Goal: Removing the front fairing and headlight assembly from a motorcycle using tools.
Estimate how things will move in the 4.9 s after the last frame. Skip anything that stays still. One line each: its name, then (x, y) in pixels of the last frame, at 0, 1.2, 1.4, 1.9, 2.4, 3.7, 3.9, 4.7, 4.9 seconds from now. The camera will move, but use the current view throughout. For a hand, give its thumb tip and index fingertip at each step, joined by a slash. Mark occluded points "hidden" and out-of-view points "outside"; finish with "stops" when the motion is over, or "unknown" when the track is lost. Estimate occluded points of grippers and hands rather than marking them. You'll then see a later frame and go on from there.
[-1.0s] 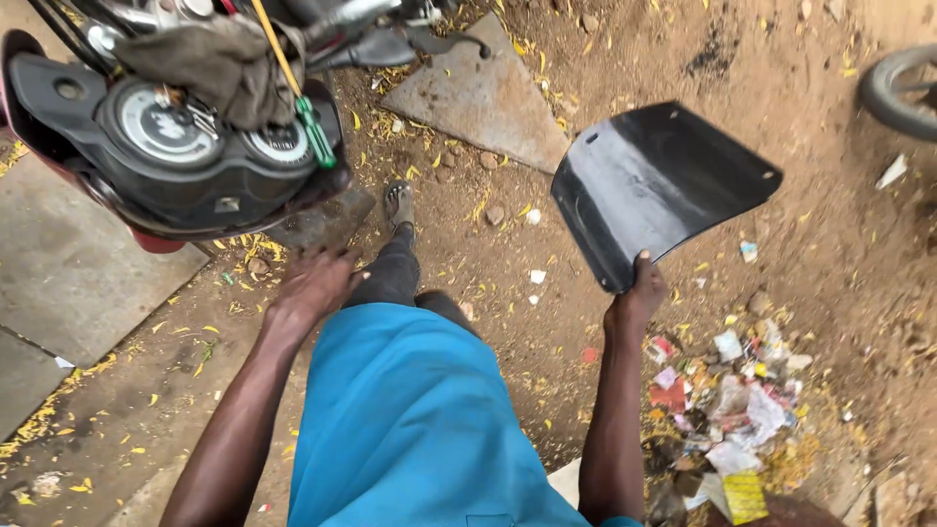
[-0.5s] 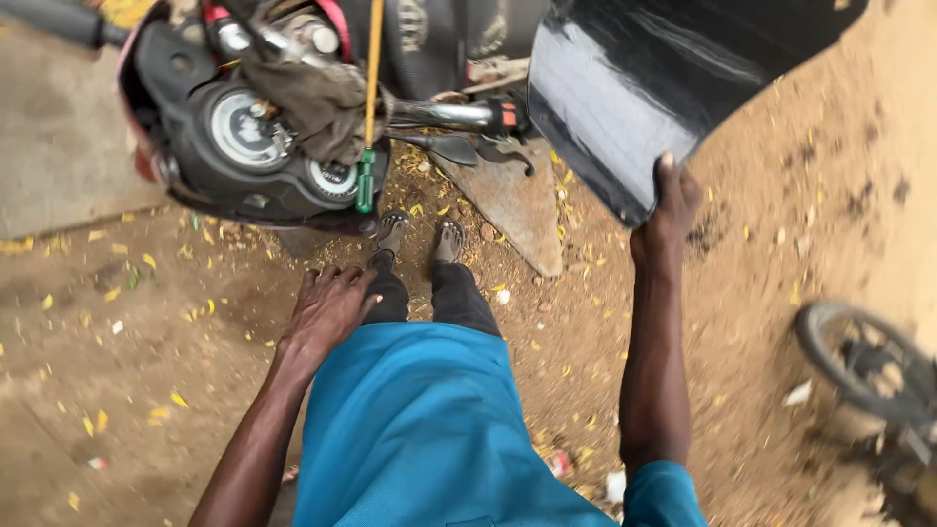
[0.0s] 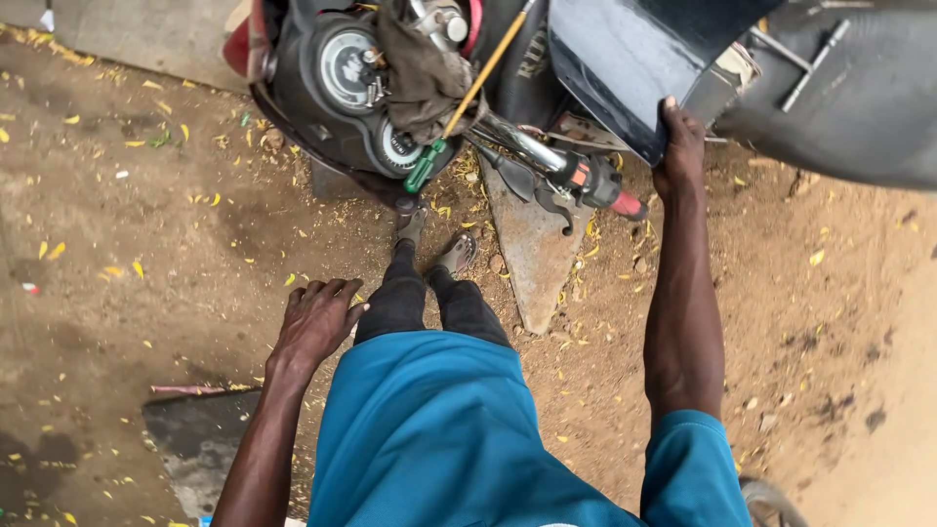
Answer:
glossy black plastic visor: (644, 51) (629, 55) (619, 52) stops
small metal bolt with washer: hidden hidden hidden hidden (666, 155) (407, 258) (329, 229) (247, 222) (247, 224)
left hand: (362, 308)/(357, 281) (366, 308)/(362, 284) (365, 308)/(360, 283) (364, 307)/(361, 281) (379, 303)/(377, 277) (409, 268)/(406, 257) (335, 242)/(329, 232) (248, 231)/(242, 210) (249, 233)/(245, 214)
right hand: (670, 103)/(666, 116) (658, 105)/(649, 108) (652, 92)/(642, 101) (661, 92)/(649, 107) (676, 172)/(683, 153) (420, 260)/(427, 211) (396, 175)/(402, 156) (377, 111)/(384, 95) (392, 88)/(401, 82)

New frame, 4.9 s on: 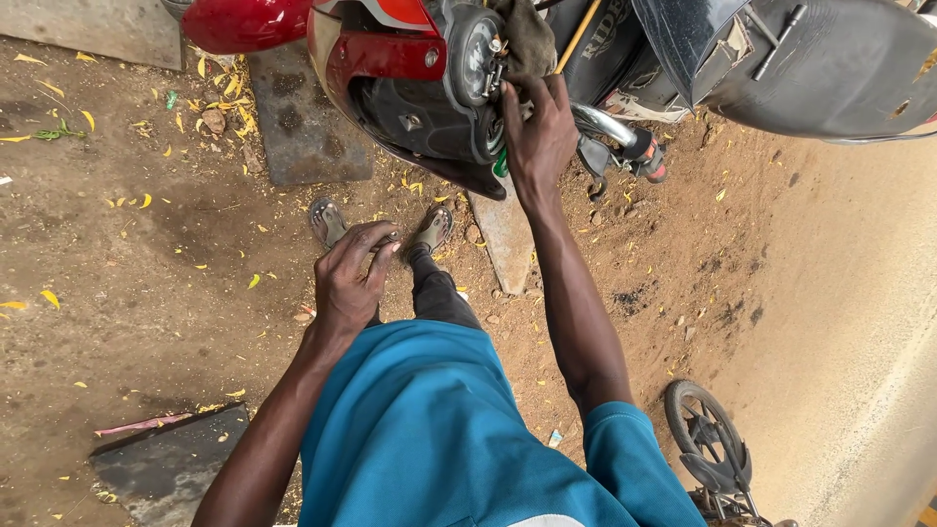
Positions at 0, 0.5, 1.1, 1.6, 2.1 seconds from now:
small metal bolt with washer: (392, 237) (384, 238) (422, 249) (428, 270) (425, 276)
small metal screw: hidden (531, 69) (440, 251) (439, 273) (440, 277)
left hand: (393, 246)/(391, 227) (387, 252)/(377, 230) (415, 259)/(413, 237) (426, 276)/(425, 255) (422, 283)/(423, 262)
right hand: (505, 88)/(513, 81) (528, 78)/(532, 77) (450, 258)/(446, 241) (448, 280)/(444, 261) (435, 290)/(441, 266)

